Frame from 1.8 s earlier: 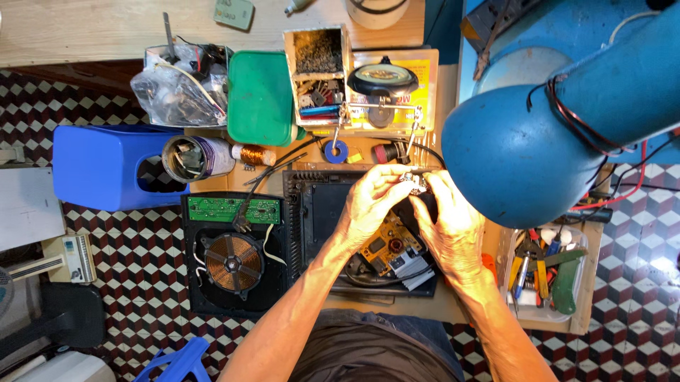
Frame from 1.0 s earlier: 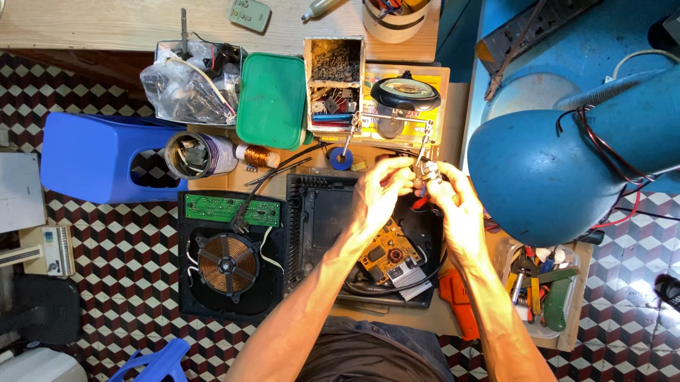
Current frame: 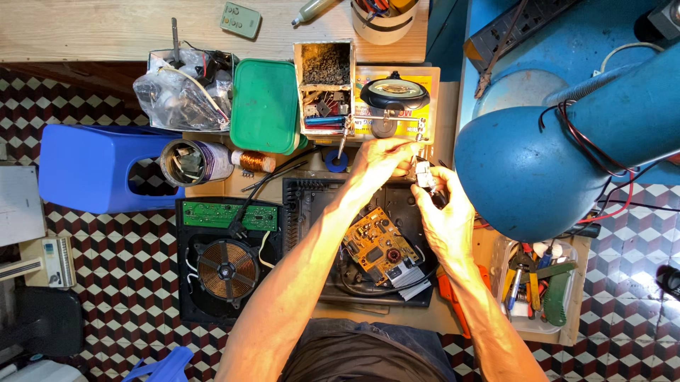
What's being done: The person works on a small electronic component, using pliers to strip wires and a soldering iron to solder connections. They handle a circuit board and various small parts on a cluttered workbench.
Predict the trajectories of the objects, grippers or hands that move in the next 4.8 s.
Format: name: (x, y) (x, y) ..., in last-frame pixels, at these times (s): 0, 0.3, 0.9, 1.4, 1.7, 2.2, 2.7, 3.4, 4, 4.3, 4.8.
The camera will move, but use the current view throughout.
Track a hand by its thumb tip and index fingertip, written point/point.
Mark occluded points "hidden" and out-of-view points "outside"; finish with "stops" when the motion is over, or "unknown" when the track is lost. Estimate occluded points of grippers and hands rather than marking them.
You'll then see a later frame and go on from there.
small USB module with clip leads: (424, 175) (425, 176) (441, 184) (445, 194) (445, 194) (445, 196) (432, 191) (431, 177) (428, 173) (428, 170) (422, 175)
left hand: (414, 148)/(419, 140) (417, 146)/(422, 141) (408, 164)/(406, 152) (433, 202)/(438, 170) (432, 204)/(438, 173) (432, 197)/(437, 174) (416, 192)/(419, 170) (423, 150)/(423, 142) stops
right hand: (415, 188)/(430, 173) (416, 189)/(432, 174) (431, 196)/(448, 179) (437, 212)/(454, 190) (439, 214)/(456, 191) (438, 211)/(450, 190) (423, 204)/(437, 185) (423, 191)/(434, 175) (420, 187)/(431, 169) (424, 185)/(432, 168) (411, 187)/(429, 175)

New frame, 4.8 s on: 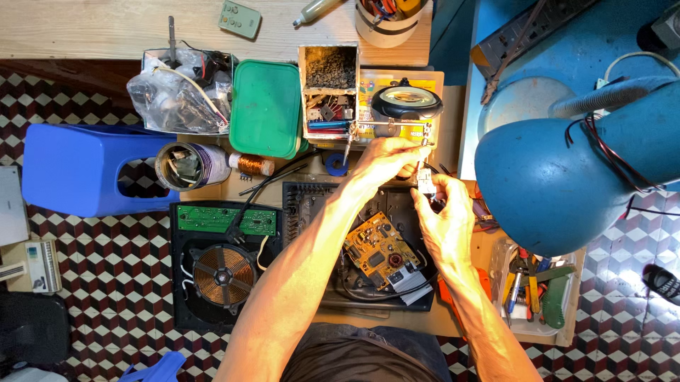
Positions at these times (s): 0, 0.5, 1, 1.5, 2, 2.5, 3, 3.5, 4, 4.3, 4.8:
small USB module with clip leads: (425, 181) (425, 181) (425, 182) (424, 182) (442, 191) (457, 198) hidden hidden hidden hidden hidden
left hand: (425, 152)/(426, 152) (425, 150)/(421, 153) (425, 149)/(422, 151) (424, 149)/(423, 149) (418, 158)/(413, 151) (456, 202)/(456, 187) (463, 204)/(459, 189) (451, 198)/(453, 192) (461, 199)/(459, 193) (467, 204)/(463, 195) (469, 205)/(467, 196)
right hand: (414, 194)/(432, 181) (416, 193)/(433, 184) (415, 192)/(432, 183) (417, 193)/(433, 179) (440, 204)/(444, 183) (458, 209)/(464, 191) (470, 210)/(465, 194) (463, 213)/(470, 197) (477, 210)/(466, 200) (490, 207)/(471, 186) (491, 205)/(462, 185)

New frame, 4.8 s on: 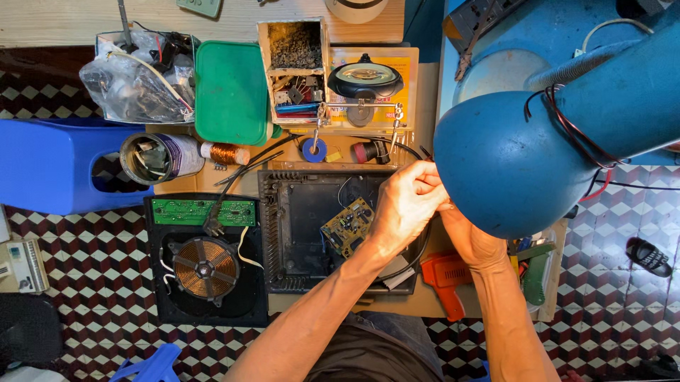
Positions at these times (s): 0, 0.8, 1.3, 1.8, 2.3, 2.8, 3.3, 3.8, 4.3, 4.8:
small USB module with clip leads: hidden hidden (442, 184) (436, 184) (441, 187) (444, 192) (448, 198) (448, 200) (445, 201) (442, 198)
left hand: (450, 186)/(449, 176) (449, 185)/(446, 173) (443, 185)/(440, 172) (436, 176)/(434, 172) (433, 170)/(436, 170) (439, 172)/(427, 180) (445, 178)/(441, 183) (446, 180)/(432, 188) (439, 183)/(443, 179) (436, 191)/(442, 186)
right hand: (472, 185)/(443, 165) (456, 190)/(441, 172) (446, 192)/(443, 179) (444, 190)/(441, 178) (460, 193)/(459, 174) (477, 196)/(459, 181) (466, 197)/(457, 180) (468, 202)/(460, 179) (470, 202)/(466, 174) (456, 197)/(454, 183)

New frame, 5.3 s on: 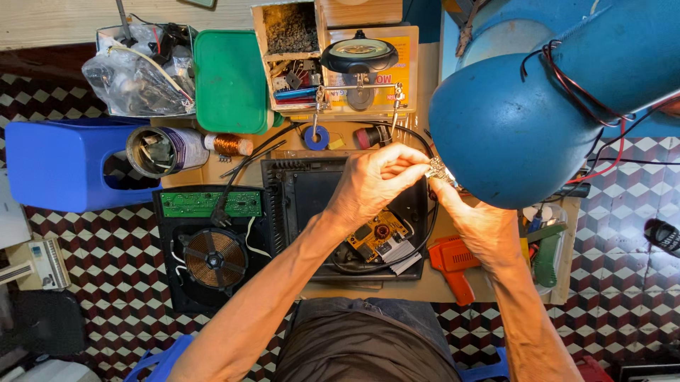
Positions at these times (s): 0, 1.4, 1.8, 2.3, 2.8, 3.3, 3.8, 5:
small USB module with clip leads: (441, 172) (405, 143) (403, 141) (402, 140) (401, 138) (402, 138) (400, 136) (403, 141)
left hand: (422, 173)/(423, 162) (390, 116)/(382, 107) (399, 107)/(401, 110) (398, 108)/(398, 110) (398, 106)/(400, 110) (397, 106)/(400, 112) (398, 106)/(400, 110) (393, 129)/(391, 123)
right hand: (436, 183)/(442, 173) (397, 156)/(413, 144) (394, 150)/(409, 140) (393, 150)/(409, 139) (393, 148)/(409, 138) (392, 149)/(408, 139) (392, 146)/(407, 137) (418, 161)/(439, 140)

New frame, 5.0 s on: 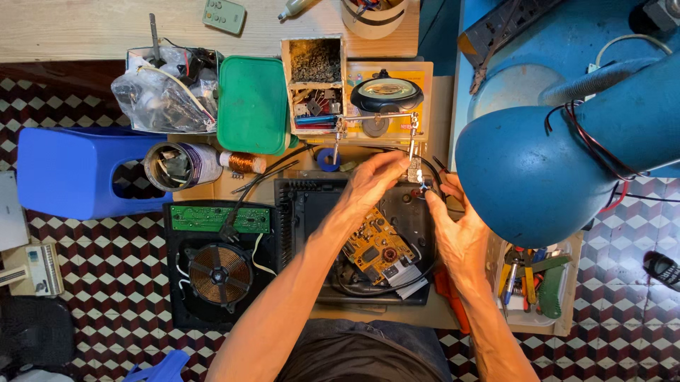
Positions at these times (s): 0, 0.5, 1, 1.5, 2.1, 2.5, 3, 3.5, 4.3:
small USB module with clip leads: (415, 174) (413, 176) (413, 176) (413, 175) (412, 170) (411, 175) (421, 181) (427, 183) hidden
left hand: (406, 162)/(403, 155) (414, 181)/(416, 165) (411, 180)/(408, 162) (409, 177)/(403, 161) (412, 145)/(414, 148) (411, 145)/(410, 150) (413, 144)/(412, 151) (406, 146)/(405, 153) (430, 192)/(430, 187)
right hand: (430, 196)/(450, 176) (453, 215)/(457, 210) (451, 217)/(454, 212) (445, 213)/(453, 201) (400, 176)/(406, 167) (400, 180)/(410, 170) (420, 185)/(424, 172) (432, 186)/(435, 174) (444, 194)/(441, 190)

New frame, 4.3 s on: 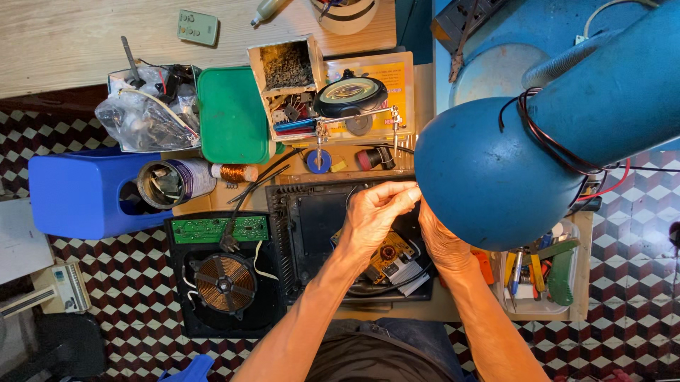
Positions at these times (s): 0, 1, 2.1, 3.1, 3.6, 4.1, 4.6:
small USB module with clip leads: hidden (406, 174) (393, 164) stops
left hand: (415, 195)/(418, 187) (383, 152)/(382, 151) (396, 137)/(397, 139) stops
right hand: (437, 192)/(434, 187) (401, 183)/(411, 176) (392, 174)/(392, 165) stops

